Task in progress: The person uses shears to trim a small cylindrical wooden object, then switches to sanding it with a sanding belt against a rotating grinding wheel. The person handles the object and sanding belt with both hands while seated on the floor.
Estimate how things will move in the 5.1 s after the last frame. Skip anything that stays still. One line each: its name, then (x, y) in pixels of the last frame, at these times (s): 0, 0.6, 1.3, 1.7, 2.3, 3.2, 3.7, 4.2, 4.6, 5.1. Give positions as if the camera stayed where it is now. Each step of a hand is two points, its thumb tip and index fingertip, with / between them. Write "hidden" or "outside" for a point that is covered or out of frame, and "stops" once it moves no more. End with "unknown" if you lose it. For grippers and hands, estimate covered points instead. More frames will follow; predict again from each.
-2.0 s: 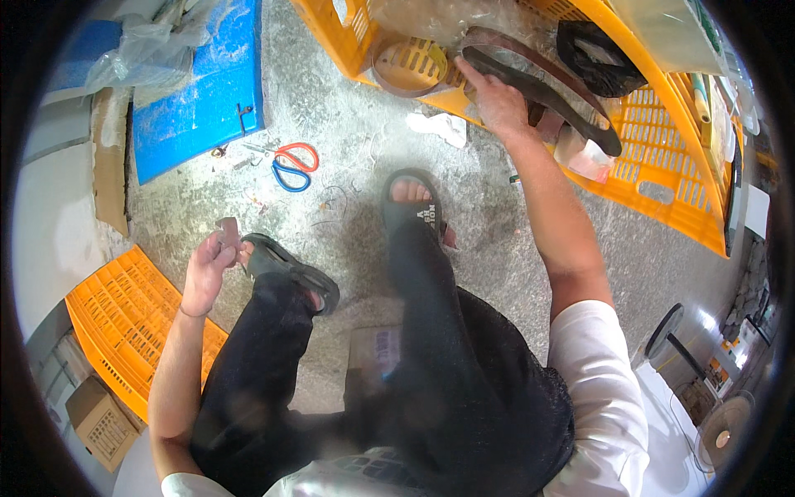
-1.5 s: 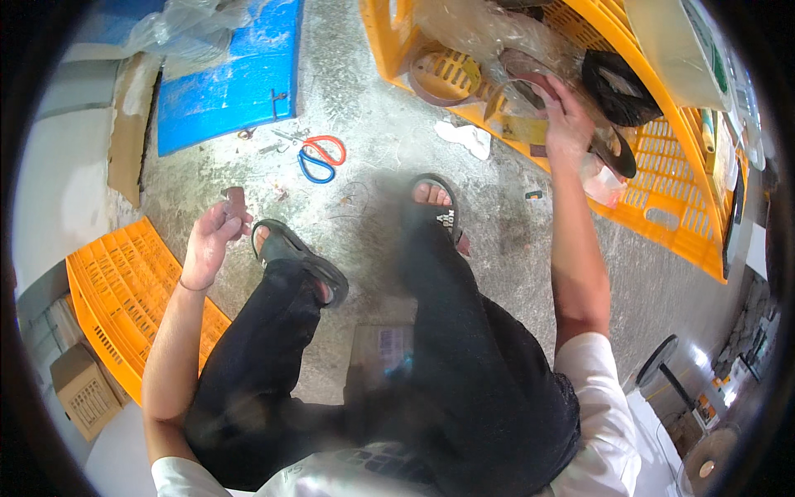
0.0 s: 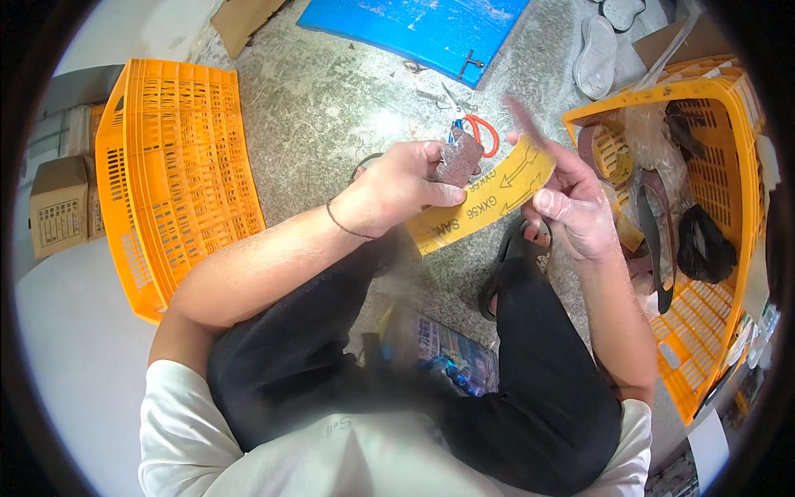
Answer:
short worn sandpaper piece: (460, 158) (456, 144) (481, 188) (469, 186) (472, 182) (411, 252) stops
long yellow-backed sandpaper strip: (491, 196) (510, 147) (479, 165) (481, 177) (474, 171) (427, 130) (429, 132) (326, 23) outside outside
left hand: (459, 197)/(473, 168) (456, 145)/(473, 120) (448, 124)/(442, 160) (450, 177)/(455, 156) (466, 192)/(478, 165) (404, 164)/(418, 152) (370, 164)/(374, 157) (261, 79)/(266, 68) unknown
right hand: (539, 191)/(521, 142) (507, 166)/(500, 147) (491, 194)/(475, 184) (495, 200)/(496, 171) (491, 206)/(504, 165) (488, 191)/(499, 187) (455, 115)/(469, 104) outside unknown

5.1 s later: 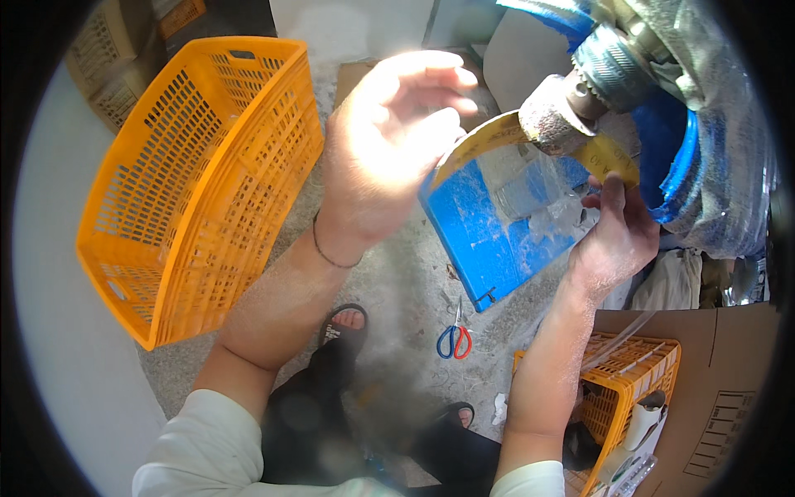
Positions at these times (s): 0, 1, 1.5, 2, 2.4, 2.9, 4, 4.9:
long yellow-backed sandpaper strip: (512, 127) (593, 174) (574, 177) (573, 173) (565, 166) (580, 176) (530, 70) (553, 182)
left hand: (448, 118)/(450, 76) (537, 171)/(538, 119) (566, 157)/(553, 79) (570, 159)/(565, 95) (570, 158)/(567, 81) (583, 167)/(564, 84) (441, 91)/(493, 57) (547, 145)/(532, 79)
right hand: (609, 174)/(611, 175) (585, 265)/(596, 257) (529, 261)/(555, 251) (539, 243)/(552, 245) (527, 236)/(540, 237) (563, 264)/(601, 263) (615, 194)/(622, 158) (567, 154)/(591, 120)

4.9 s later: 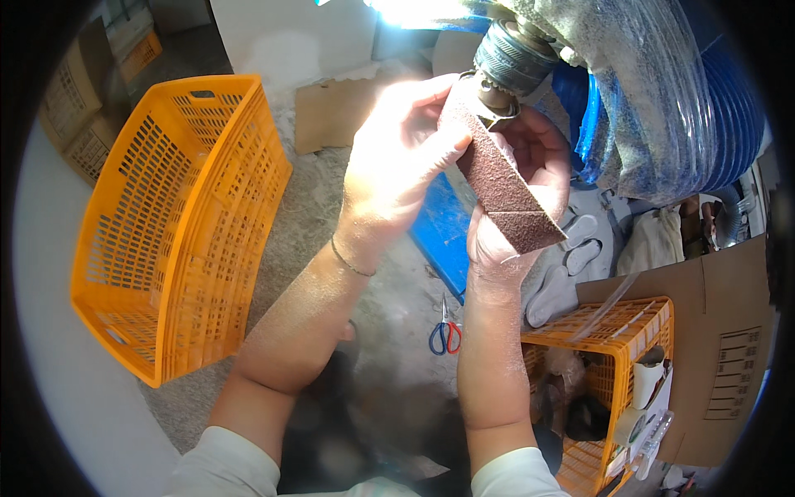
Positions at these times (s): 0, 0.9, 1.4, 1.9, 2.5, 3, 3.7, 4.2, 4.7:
long yellow-backed sandpaper strip: (487, 168) (484, 148) (449, 158) (462, 163) (445, 161) (438, 160) (463, 155) (431, 158) (427, 162)
left hand: (472, 137)/(454, 81) (438, 116)/(456, 134) (419, 125)/(444, 132) (423, 133)/(448, 154) (425, 140)/(452, 153) (425, 147)/(446, 163) (427, 140)/(451, 156) (411, 140)/(438, 155) (415, 145)/(446, 165)
right hand: (495, 141)/(516, 104) (466, 136)/(476, 99) (451, 124)/(448, 103) (441, 136)/(446, 112) (448, 130)/(451, 108) (447, 124)/(445, 122) (469, 133)/(460, 139) (452, 122)/(446, 115) (456, 127)/(443, 116)

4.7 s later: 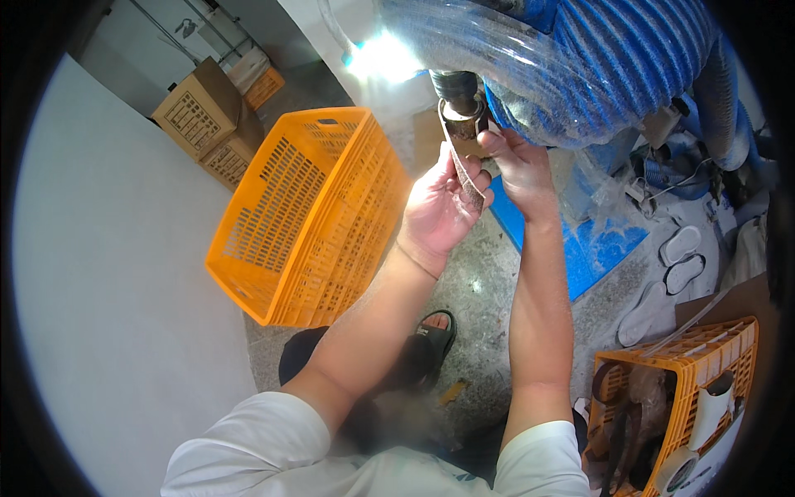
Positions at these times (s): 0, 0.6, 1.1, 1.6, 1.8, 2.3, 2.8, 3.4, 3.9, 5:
long yellow-backed sandpaper strip: (457, 159) (460, 162) (461, 163) (474, 157) (482, 153) (486, 149) (480, 139) (483, 144) (487, 147) (458, 298)
left hand: (441, 147)/(460, 158) (447, 151)/(455, 172) (449, 154)/(457, 170) (450, 145)/(472, 162) (455, 144)/(477, 155) (455, 140)/(472, 161) (452, 136)/(476, 153) (449, 129)/(472, 159) (449, 132)/(480, 151) (433, 305)/(429, 301)
right hand: (478, 132)/(477, 125) (475, 127)/(476, 115) (476, 128)/(479, 114) (470, 129)/(478, 118) (473, 133)/(478, 117) (501, 145)/(497, 120) (483, 161)/(499, 112) (480, 163)/(490, 116) (512, 120)/(491, 116) (532, 338)/(538, 335)

